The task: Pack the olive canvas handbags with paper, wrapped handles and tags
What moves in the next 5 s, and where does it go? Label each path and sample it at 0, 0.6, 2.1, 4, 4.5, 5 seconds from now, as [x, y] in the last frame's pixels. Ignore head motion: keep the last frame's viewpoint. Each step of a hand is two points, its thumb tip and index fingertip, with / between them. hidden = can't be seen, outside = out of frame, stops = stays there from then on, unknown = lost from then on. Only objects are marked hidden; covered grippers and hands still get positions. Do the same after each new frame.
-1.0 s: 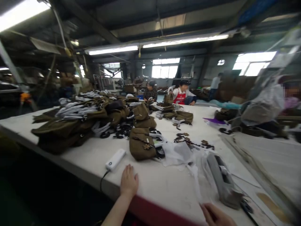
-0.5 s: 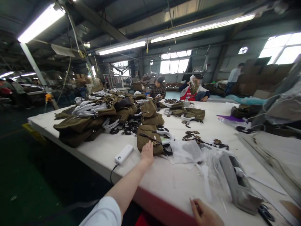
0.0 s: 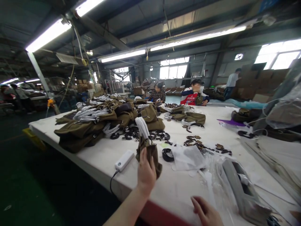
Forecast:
olive canvas handbag with white-wrapped handles: [150, 158] [167, 190] outside [179, 188] [174, 193] [177, 196]
left hand: [150, 158]/[147, 148] [149, 171]/[148, 158] [154, 199]/[159, 200] [181, 189]/[181, 188] unknown

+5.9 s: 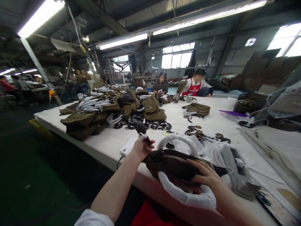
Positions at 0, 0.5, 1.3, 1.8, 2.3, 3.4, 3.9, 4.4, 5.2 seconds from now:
olive canvas handbag with white-wrapped handles: [180, 168] [180, 169] [181, 170] [176, 177] [169, 188] stops
coiled dark leather shoulder strap: [141, 130] [144, 135] [144, 147] [132, 133] [139, 146] [141, 177] [145, 172] [147, 170] [156, 182]
small white paper clasp wrap: hidden hidden hidden [140, 143] [143, 155] [152, 174] [153, 169] [153, 168] [166, 193]
left hand: [146, 138]/[148, 140] [145, 139]/[146, 145] [141, 144]/[142, 147] [120, 134]/[125, 135] [126, 141]/[131, 143] [139, 164]/[140, 168] [142, 160]/[144, 162] [143, 159]/[144, 161] [154, 168]/[156, 167]

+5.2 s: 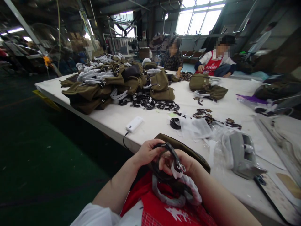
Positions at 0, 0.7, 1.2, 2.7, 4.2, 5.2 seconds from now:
coiled dark leather shoulder strap: [166, 160] [170, 162] [168, 159] [169, 168] [177, 150] [177, 152]
small white paper clasp wrap: [176, 171] [185, 175] [185, 146] hidden hidden hidden
left hand: [166, 147]/[167, 146] [170, 150]/[171, 149] [166, 146]/[168, 148] [173, 153]/[182, 151] [167, 146]/[163, 150] [176, 144]/[173, 149]
right hand: [165, 156]/[160, 170] [175, 165]/[177, 179] [192, 136]/[194, 135] [172, 153]/[174, 158] [179, 159]/[179, 157] [176, 157]/[173, 158]

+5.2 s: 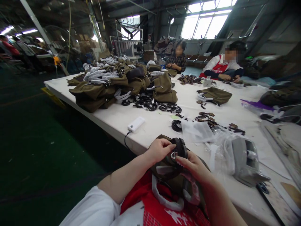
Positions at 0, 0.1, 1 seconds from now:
coiled dark leather shoulder strap: [177, 153] [177, 153] [174, 161]
left hand: [177, 145]/[173, 150] [176, 148]/[172, 152] [183, 155]/[178, 154]
right hand: [176, 157]/[173, 159] [177, 157]/[174, 159] [181, 162]/[175, 163]

